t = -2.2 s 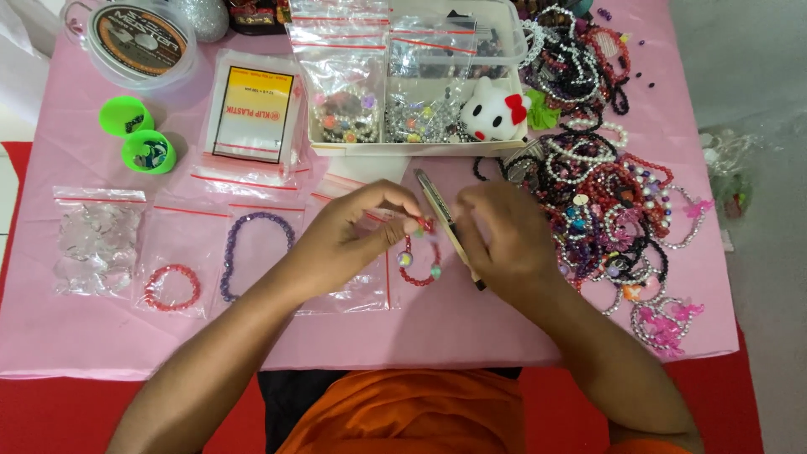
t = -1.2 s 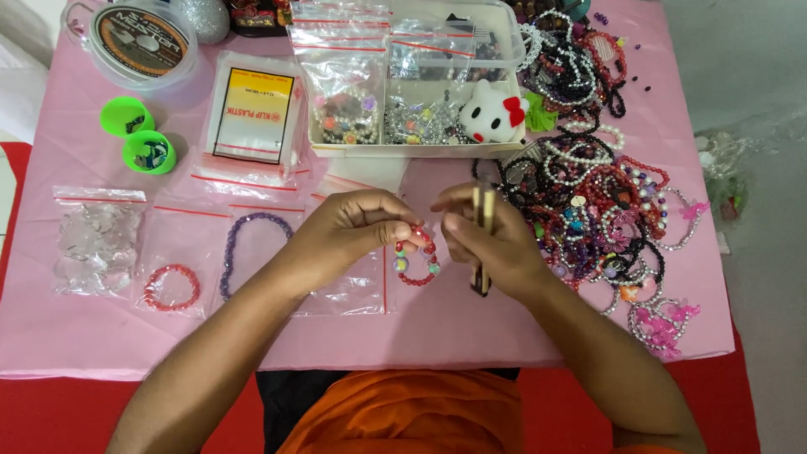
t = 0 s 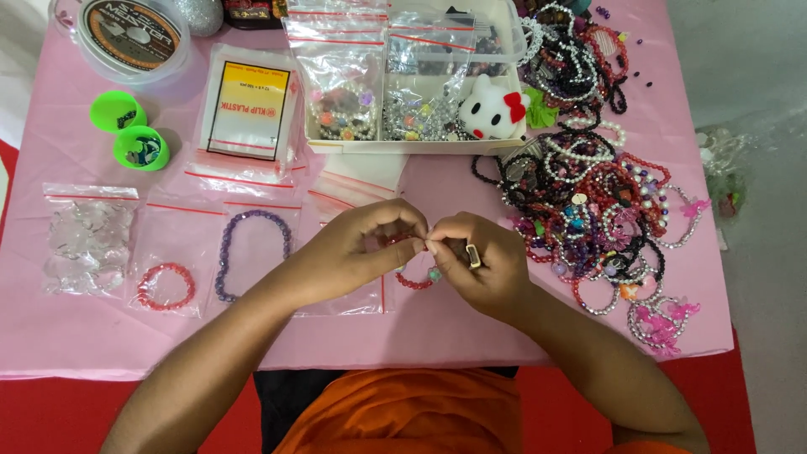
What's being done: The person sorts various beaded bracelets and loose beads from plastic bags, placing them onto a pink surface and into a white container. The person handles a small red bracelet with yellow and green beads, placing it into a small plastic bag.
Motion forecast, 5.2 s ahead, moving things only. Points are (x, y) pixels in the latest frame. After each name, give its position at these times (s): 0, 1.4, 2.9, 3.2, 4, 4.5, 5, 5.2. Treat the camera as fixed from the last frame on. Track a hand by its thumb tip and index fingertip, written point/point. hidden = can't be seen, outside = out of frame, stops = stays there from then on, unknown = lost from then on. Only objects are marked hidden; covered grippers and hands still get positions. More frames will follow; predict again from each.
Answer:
beige utility knife: (473, 255) (444, 241) stops
left hand: (419, 248)/(425, 239) (406, 222)/(415, 215) stops

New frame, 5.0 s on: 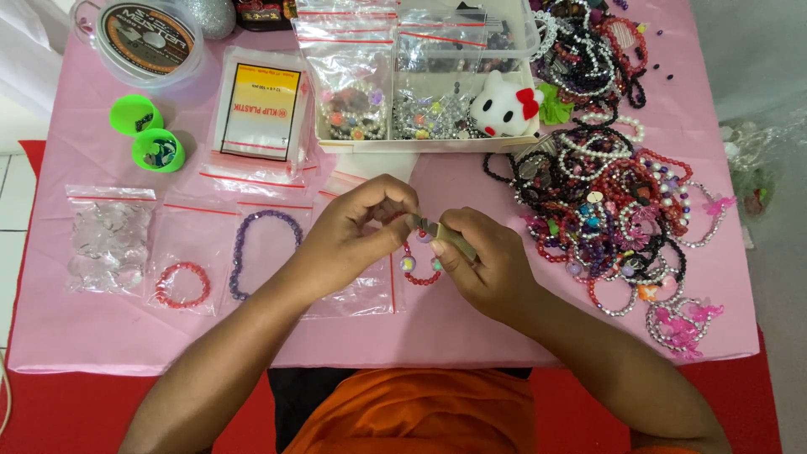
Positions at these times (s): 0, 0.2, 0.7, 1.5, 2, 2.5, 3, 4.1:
beige utility knife: (454, 241) (457, 238) (480, 247) (477, 252) (477, 255) (457, 252) (448, 248) (453, 245)
left hand: (413, 225)/(420, 219) (415, 225)/(421, 219) (424, 237)/(428, 229) (432, 249)/(434, 238) (431, 251)/(435, 243) (424, 237)/(428, 229) stops
right hand: (439, 241)/(440, 234) (443, 240)/(442, 232) (441, 250)/(443, 228) (446, 240)/(442, 240) (445, 241)/(441, 240) (447, 259)/(438, 251) (439, 249)/(429, 247) (443, 250)/(438, 240)

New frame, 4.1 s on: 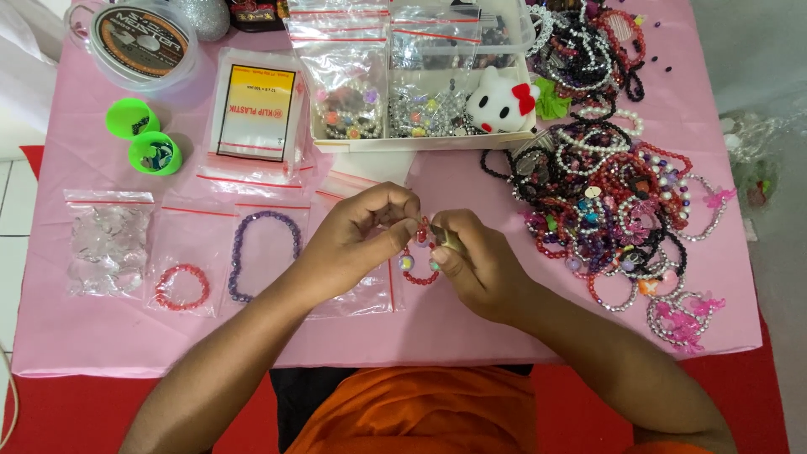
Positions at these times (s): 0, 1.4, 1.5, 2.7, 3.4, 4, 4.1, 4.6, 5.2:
beige utility knife: (450, 242) (449, 247) (450, 247) (442, 242) (452, 243) (449, 251) (450, 251) (472, 245) (471, 252)
left hand: (415, 230)/(424, 223) (411, 225)/(419, 215) (411, 224)/(418, 216) (411, 224)/(416, 216) (411, 226)/(418, 219) (413, 223)/(422, 216) (414, 223)/(423, 217) (424, 240)/(431, 231) (430, 249)/(434, 243)
right hand: (440, 247)/(435, 237) (431, 245)/(424, 226) (432, 246)/(424, 224) (432, 246)/(427, 229) (441, 243)/(433, 226) (431, 249)/(428, 226) (430, 249)/(427, 225) (437, 249)/(442, 221) (445, 243)/(440, 243)

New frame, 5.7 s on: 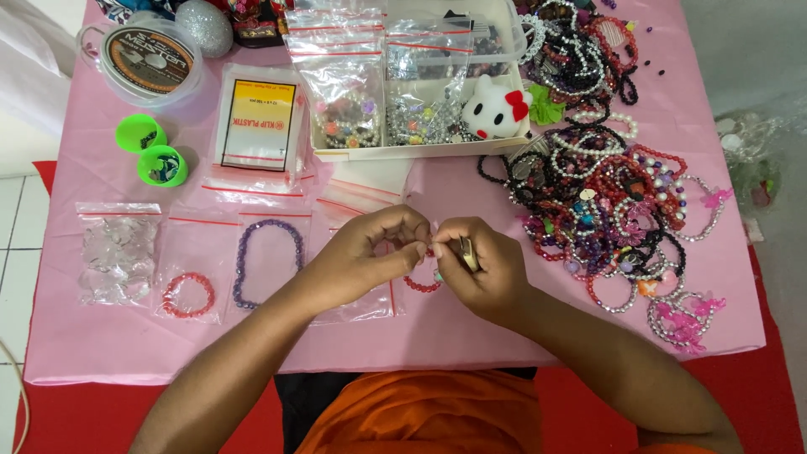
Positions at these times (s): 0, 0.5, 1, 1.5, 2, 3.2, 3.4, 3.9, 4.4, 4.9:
red beaded bracelet with pastel beads: (422, 267) (417, 260) (418, 260) (418, 261) (420, 260) (419, 256) (421, 254) (439, 237) (472, 281) (531, 159)
beige utility knife: (467, 253) (444, 252) (446, 251) (445, 248) (445, 246) hidden hidden (496, 260) stops
left hand: (425, 254)/(429, 247) (414, 237)/(422, 225) (412, 239)/(419, 229) (412, 238)/(419, 230) (410, 235)/(417, 225) (403, 240)/(418, 201) (404, 233)/(418, 196) (404, 244)/(427, 221) (441, 320)/(465, 254) (362, 219)/(360, 175)
right hand: (443, 246)/(440, 244) (434, 254)/(422, 245) (435, 249)/(422, 240) (435, 249)/(419, 239) (436, 244)/(419, 238) (439, 226)/(449, 215) (436, 233)/(427, 225) (469, 219)/(463, 233) (485, 256)/(461, 266) (585, 105)/(546, 115)

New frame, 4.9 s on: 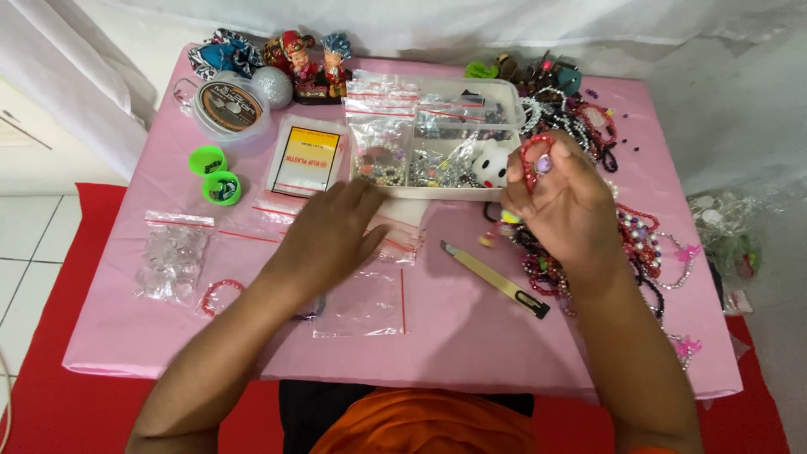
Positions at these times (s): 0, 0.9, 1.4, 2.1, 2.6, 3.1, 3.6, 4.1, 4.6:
red beaded bracelet with pastel beads: (523, 189) (490, 225) (472, 231) (471, 196) (528, 169) (451, 200) (469, 181) (460, 181) (447, 195)
small clear zip bag: (361, 303) (417, 271) (410, 231) (414, 230) (416, 271) (423, 272) (426, 275) (426, 254) (428, 251)
left hand: (386, 232)/(387, 197) (430, 277)/(433, 256) (418, 230)/(411, 215) (423, 244)/(409, 227) (435, 272)/(428, 259) (425, 275)/(438, 263) (436, 281)/(441, 262) (430, 249)/(443, 242) (427, 241)/(445, 237)
right hand: (562, 151)/(534, 157) (482, 189)/(463, 199) (449, 219)/(447, 216) (494, 174)/(470, 170) (574, 113)/(539, 100) (493, 159)/(466, 136) (509, 142)/(479, 131) (490, 143)/(468, 136) (474, 169)/(454, 171)

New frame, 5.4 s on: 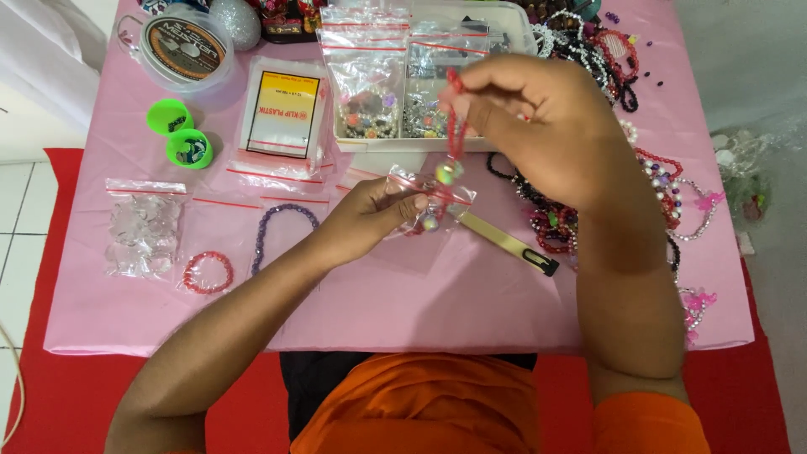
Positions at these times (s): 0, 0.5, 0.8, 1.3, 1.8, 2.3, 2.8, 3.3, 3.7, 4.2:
red beaded bracelet with pastel beads: (445, 161) (431, 180) (437, 174) (435, 191) (431, 194) (433, 188) (421, 206) (416, 208) (408, 211) (405, 209)
small clear zip bag: (422, 221) (422, 216) (423, 215) (425, 214) (422, 214) (420, 208) (419, 213) (415, 211) (410, 211) (405, 206)
left hand: (424, 201)/(437, 209) (423, 199)/(433, 210) (420, 199)/(438, 186) (415, 188)/(430, 195) (411, 184)/(429, 186) (402, 173)/(419, 170) (406, 177)/(432, 173) (399, 168)/(413, 184) (393, 160)/(412, 174) (388, 154)/(416, 160)
right hand: (455, 98)/(445, 105) (457, 128)/(454, 128) (468, 117)/(447, 95) (457, 123)/(444, 122) (450, 136)/(438, 137) (478, 127)/(457, 133) (439, 154)/(425, 161) (431, 149)/(439, 131) (412, 159)/(407, 160) (416, 147)/(417, 144)

